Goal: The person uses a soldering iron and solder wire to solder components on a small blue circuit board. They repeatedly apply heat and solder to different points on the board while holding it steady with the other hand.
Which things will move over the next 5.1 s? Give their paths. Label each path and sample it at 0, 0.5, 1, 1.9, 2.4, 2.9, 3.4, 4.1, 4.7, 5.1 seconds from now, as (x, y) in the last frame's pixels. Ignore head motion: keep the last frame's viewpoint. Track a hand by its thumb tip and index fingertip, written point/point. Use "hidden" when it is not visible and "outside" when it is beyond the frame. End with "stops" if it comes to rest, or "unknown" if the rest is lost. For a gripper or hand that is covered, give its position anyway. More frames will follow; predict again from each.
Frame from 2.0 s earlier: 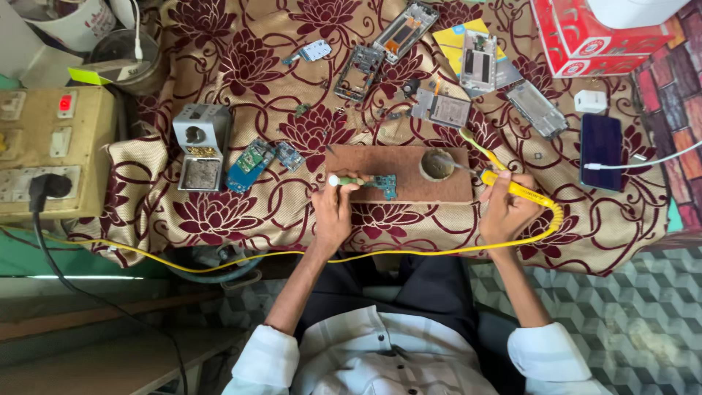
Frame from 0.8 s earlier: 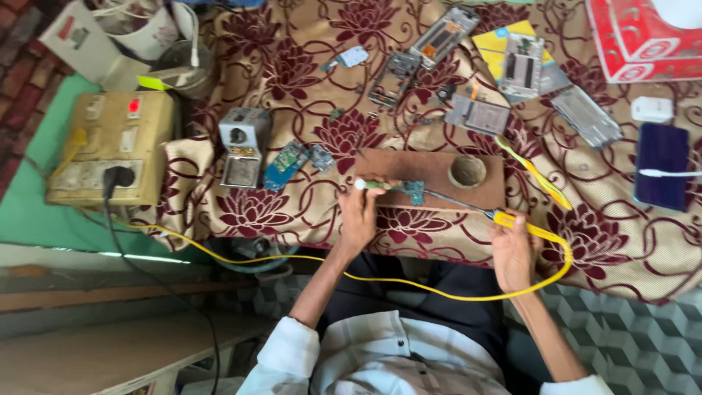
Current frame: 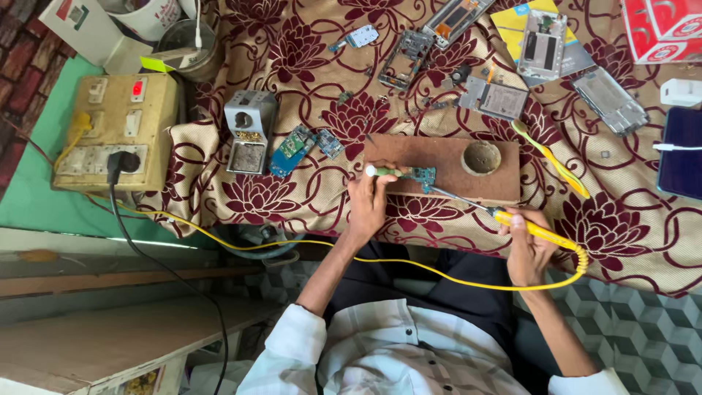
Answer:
yellow soldering iron: (511, 219) (489, 213) (482, 189) (557, 217) (539, 192) (525, 206) (510, 215) (485, 214) (478, 201) (480, 189)
right hand: (517, 221)/(510, 213) (491, 207)/(491, 203) (478, 183)/(481, 194) (566, 211)/(556, 211) (545, 184)/(539, 183) (542, 203)/(525, 198) (522, 211)/(511, 208) (487, 208)/(491, 213) (477, 193)/(485, 199) (478, 178)/(489, 197)

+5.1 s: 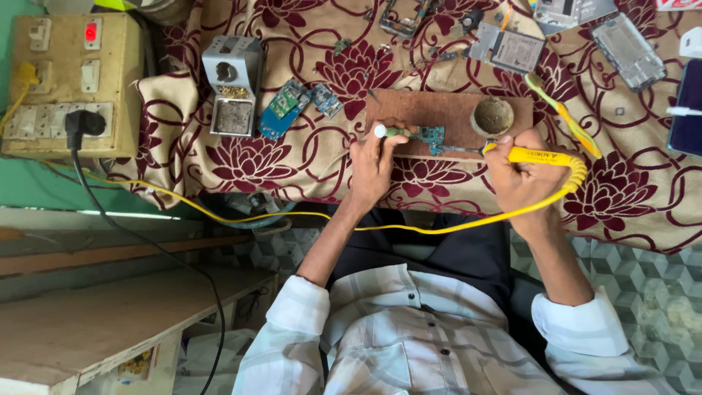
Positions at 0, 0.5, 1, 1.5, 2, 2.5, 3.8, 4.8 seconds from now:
yellow soldering iron: (501, 153) (507, 150) (497, 170) (503, 178) (496, 186) (590, 184) (514, 182) (507, 189)
green screwdriver with white cap: (393, 132) (391, 134) (390, 135) (392, 135) (392, 135) (393, 138) (393, 148) (385, 113)
left hand: (395, 133)/(402, 131) (394, 134)/(402, 133) (393, 135)/(401, 132) (395, 135)/(400, 129) (390, 136)/(397, 131) (390, 138)/(400, 133) (393, 152)/(404, 143) (386, 118)/(397, 107)
right hand: (500, 140)/(510, 161) (505, 141)/(513, 161) (501, 155)/(506, 178) (516, 166)/(507, 187) (506, 180)/(499, 194) (612, 176)/(595, 185) (522, 180)/(514, 174) (511, 189)/(510, 181)

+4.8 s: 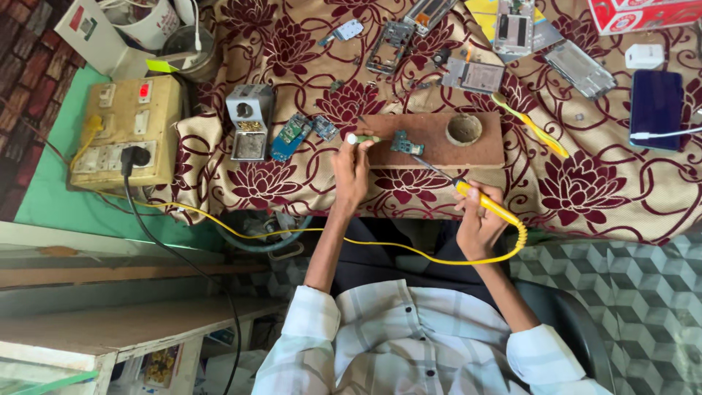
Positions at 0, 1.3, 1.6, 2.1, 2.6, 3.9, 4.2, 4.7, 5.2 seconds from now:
yellow soldering iron: (469, 192) (505, 149) (516, 158) (498, 173) (500, 174) (479, 173) (476, 173) (473, 164) (458, 133)
green screwdriver with white cap: (361, 138) (365, 149) (366, 153) stops
left hand: (362, 142)/(370, 133) (369, 149)/(374, 146) (369, 152)/(376, 149) stops
right hand: (471, 192)/(471, 185) (509, 143)/(505, 146) (529, 154)/(517, 153) (511, 170)/(498, 166) (515, 170)/(498, 172) (487, 171)/(478, 165) (483, 173)/(474, 167) (476, 161)/(471, 161) (452, 129)/(459, 131)

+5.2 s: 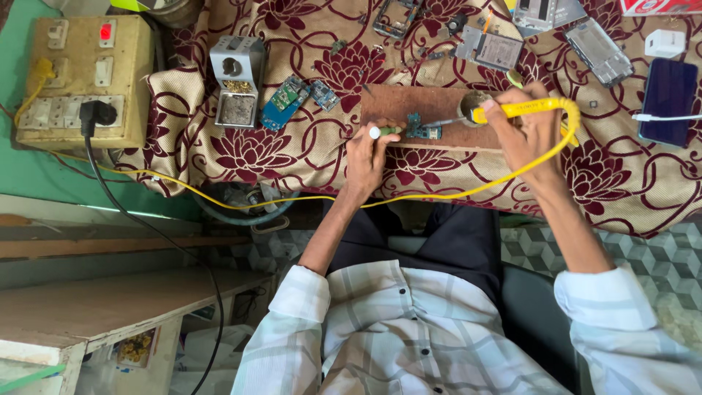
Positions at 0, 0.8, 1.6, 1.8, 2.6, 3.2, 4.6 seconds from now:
yellow soldering iron: (490, 113) (471, 74) (479, 87) (479, 91) (480, 84) (563, 128) (504, 161)
right hand: (486, 108)/(491, 110) (460, 72)/(477, 65) (469, 79)/(471, 96) (471, 79)/(482, 104) (471, 73)/(481, 90) (581, 118)/(569, 127) (520, 154)/(503, 153)

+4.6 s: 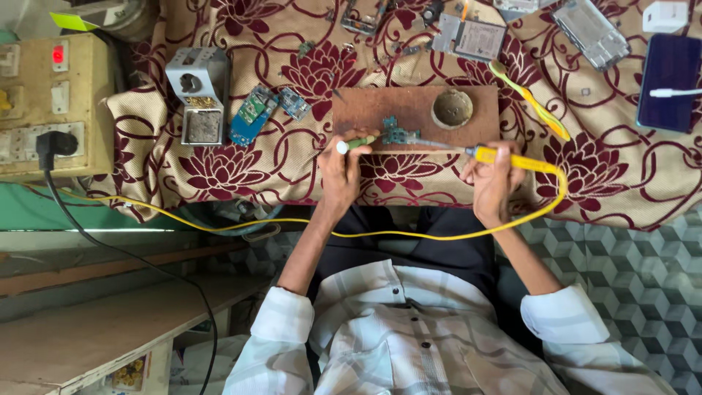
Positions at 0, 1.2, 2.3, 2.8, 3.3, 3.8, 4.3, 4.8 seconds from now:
yellow soldering iron: (491, 156) (482, 164) (470, 161) stops
right hand: (508, 148)/(491, 146) (484, 158)/(483, 151) (469, 164)/(468, 150) (464, 167)/(464, 150) (469, 167)/(466, 152) stops

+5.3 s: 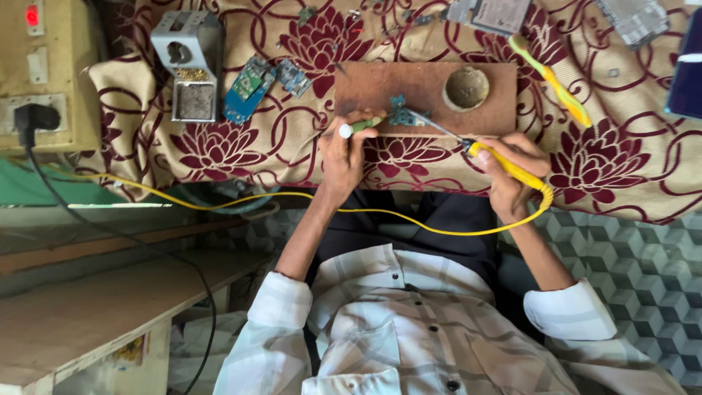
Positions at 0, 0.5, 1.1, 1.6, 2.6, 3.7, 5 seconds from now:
yellow soldering iron: (487, 155) (557, 152) (577, 114) (553, 129) (548, 130) (504, 142) (477, 156)
right hand: (485, 152)/(484, 139) (575, 172)/(589, 126) (574, 125)/(591, 123) (569, 128)/(572, 131) (562, 130)/(564, 131) (523, 146)/(512, 134) (488, 156)/(486, 153)

